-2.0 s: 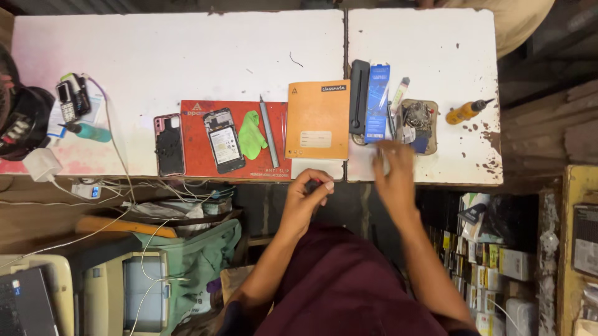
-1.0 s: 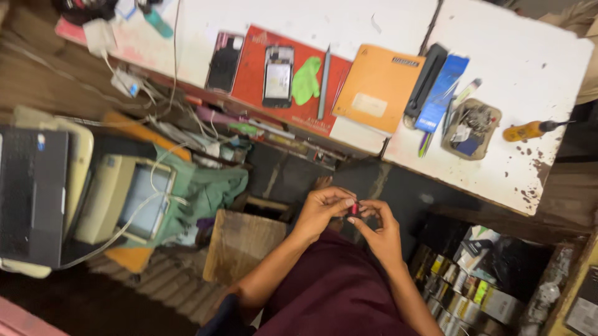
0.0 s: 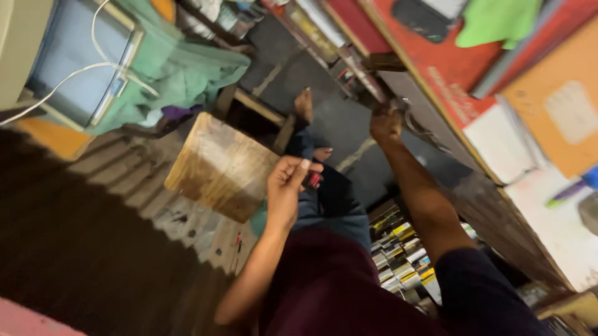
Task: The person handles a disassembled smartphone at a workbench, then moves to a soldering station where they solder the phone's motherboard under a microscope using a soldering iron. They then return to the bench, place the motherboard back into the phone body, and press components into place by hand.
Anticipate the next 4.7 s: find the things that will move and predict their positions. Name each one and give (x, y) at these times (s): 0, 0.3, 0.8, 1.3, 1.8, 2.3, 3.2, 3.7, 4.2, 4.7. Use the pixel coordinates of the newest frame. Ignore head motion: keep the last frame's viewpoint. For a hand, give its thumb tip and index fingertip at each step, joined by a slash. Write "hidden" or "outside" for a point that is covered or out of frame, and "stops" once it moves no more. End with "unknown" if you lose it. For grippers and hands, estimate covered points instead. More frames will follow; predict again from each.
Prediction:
small red and black wire spool: (314, 179) (299, 184) (360, 194) (460, 269) (487, 331) (494, 325) outside outside stops
yellow-handled scissors: hidden hidden (374, 237) (398, 292) (404, 296) (405, 282) (453, 179) (464, 167) (525, 186) (523, 191)
left hand: (308, 153)/(312, 158) (290, 162)/(297, 163) (365, 155)/(368, 162) (505, 241)/(490, 246) (537, 322)/(521, 318) (544, 317)/(526, 312) outside (572, 110)/(576, 102) outside outside
right hand: (376, 105)/(378, 95) (373, 108)/(376, 91) (402, 231)/(377, 225) outside/(406, 304) outside/(414, 319) outside/(414, 305) (467, 215)/(486, 218) (477, 202)/(504, 191) (554, 223)/outside (566, 231)/(592, 234)

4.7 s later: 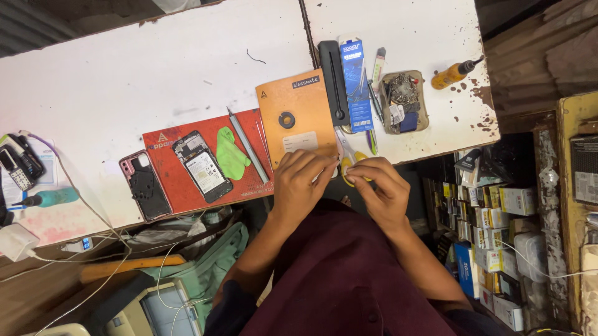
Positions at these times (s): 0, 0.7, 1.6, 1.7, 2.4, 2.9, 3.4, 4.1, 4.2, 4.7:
metal tweezers: (370, 139) (370, 139) (370, 139) (370, 139) (370, 139) (375, 147) (393, 198) outside outside outside
left hand: (335, 163)/(332, 159) (347, 188)/(346, 181) (361, 209)/(361, 194) (364, 207)/(363, 194) (347, 187)/(345, 181) (338, 183)/(336, 177) (361, 187)/(363, 180) (539, 255)/(551, 252) (566, 272)/(581, 269) outside
right hand: (350, 177)/(352, 170) (359, 188)/(362, 181) (371, 200)/(377, 194) (372, 200)/(378, 194) (383, 154)/(387, 143) (382, 163)/(379, 150) (380, 223)/(378, 211) (540, 284)/(549, 278) (572, 303)/(587, 301) outside

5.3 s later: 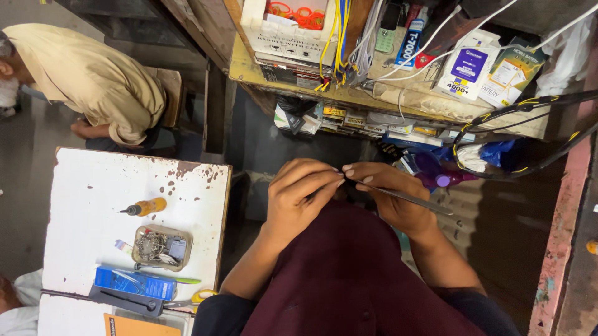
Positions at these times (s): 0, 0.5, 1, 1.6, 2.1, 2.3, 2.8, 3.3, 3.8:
metal tweezers: (400, 196) (400, 189) (336, 236) outside outside outside outside outside outside
left hand: (337, 182)/(336, 174) (338, 181)/(337, 173) (291, 216)/(284, 214) outside outside outside outside outside outside
right hand: (359, 184)/(366, 179) (363, 178)/(367, 176) (319, 212)/(324, 203) (242, 326)/(234, 319) outside outside outside outside outside

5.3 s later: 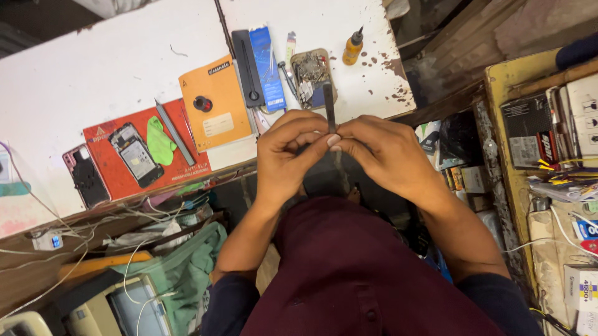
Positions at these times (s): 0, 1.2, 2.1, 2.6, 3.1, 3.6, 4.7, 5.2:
metal tweezers: (330, 109) (358, 97) (329, 128) (317, 105) (320, 101) (316, 98) (321, 106) (323, 108)
left hand: (331, 139)/(330, 125) (349, 143)/(348, 115) (349, 144)/(340, 136) (336, 129)/(330, 114) (338, 128)/(332, 115) (337, 126)/(329, 117) (343, 135)/(336, 119) (344, 135)/(338, 122)
right hand: (338, 142)/(337, 133) (354, 133)/(352, 125) (377, 136)/(380, 125) (359, 149)/(367, 134) (356, 146)/(362, 135) (357, 146)/(361, 135) (362, 147)/(374, 142) (360, 148)/(372, 143)

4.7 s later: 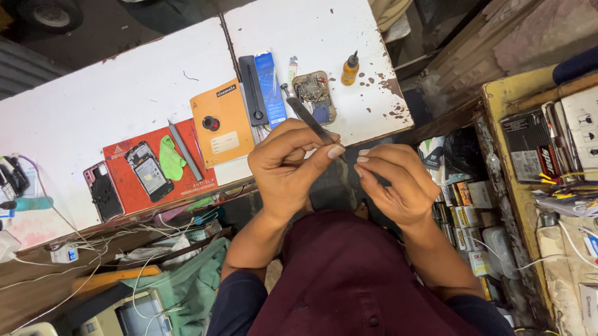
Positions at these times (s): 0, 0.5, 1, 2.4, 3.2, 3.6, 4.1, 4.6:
metal tweezers: (314, 125) (316, 127) (312, 127) outside outside outside outside outside
left hand: (335, 151)/(328, 136) (336, 151)/(330, 139) (335, 149)/(329, 138) outside outside outside outside outside
right hand: (356, 162)/(365, 157) (353, 163)/(363, 158) (384, 162)/(391, 157) outside outside outside unknown

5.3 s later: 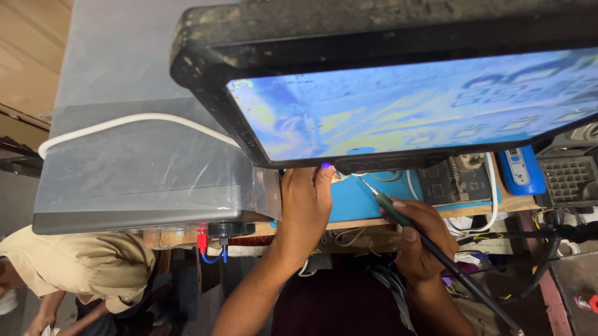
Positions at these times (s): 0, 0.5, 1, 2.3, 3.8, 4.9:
metal tweezers: (335, 174) (336, 173) (345, 183) (344, 183) (333, 171) (331, 168)
green-handled soldering iron: (396, 214) (391, 213) (381, 191) (387, 189) (383, 203) (388, 214)
left hand: (330, 165)/(328, 157) (328, 166)/(323, 157) (342, 174)/(338, 169) (342, 173)/(337, 168) (325, 163)/(320, 163) (326, 162)/(317, 156)
right hand: (410, 225)/(401, 203) (399, 229)/(392, 212) (367, 211)/(365, 201) (362, 204)/(367, 197) (376, 221)/(379, 202) (377, 219)/(389, 203)

